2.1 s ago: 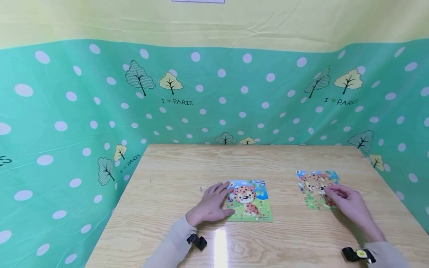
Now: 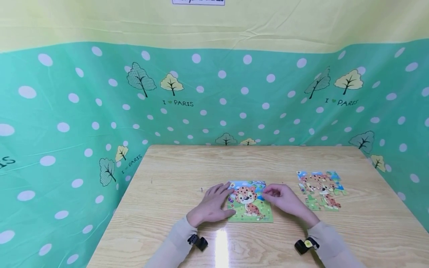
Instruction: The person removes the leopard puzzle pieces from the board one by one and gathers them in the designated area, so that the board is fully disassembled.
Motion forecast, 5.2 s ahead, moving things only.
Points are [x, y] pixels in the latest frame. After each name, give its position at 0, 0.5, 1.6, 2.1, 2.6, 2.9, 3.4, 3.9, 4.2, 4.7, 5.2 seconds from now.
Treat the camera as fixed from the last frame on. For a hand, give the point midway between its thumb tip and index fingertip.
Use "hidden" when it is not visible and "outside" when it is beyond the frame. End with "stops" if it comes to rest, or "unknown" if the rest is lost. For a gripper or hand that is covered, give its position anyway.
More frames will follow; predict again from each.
green leopard puzzle corner piece: [265, 215] hidden hidden hidden [264, 216] [264, 214] [264, 211] [265, 209] [274, 205] [294, 199] [310, 197]
right hand: [261, 198] [252, 208] [254, 214] [254, 213] [255, 208] [256, 205] [257, 203] [262, 199] [271, 196] [290, 190] [310, 188]

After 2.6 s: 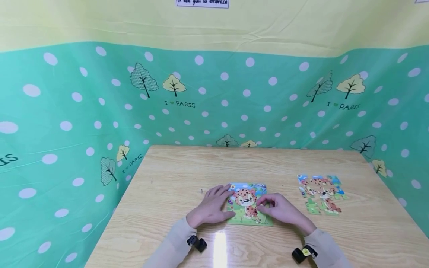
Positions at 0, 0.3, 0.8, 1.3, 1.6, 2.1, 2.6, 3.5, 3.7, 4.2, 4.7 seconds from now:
green leopard puzzle corner piece: [264, 218] [264, 216] [264, 213] [265, 211] [274, 207] [294, 202] [310, 201] [349, 208] [353, 209] [348, 209] [346, 208]
right hand: [255, 210] [256, 207] [256, 205] [262, 202] [271, 198] [291, 193] [310, 191] [354, 196] stops

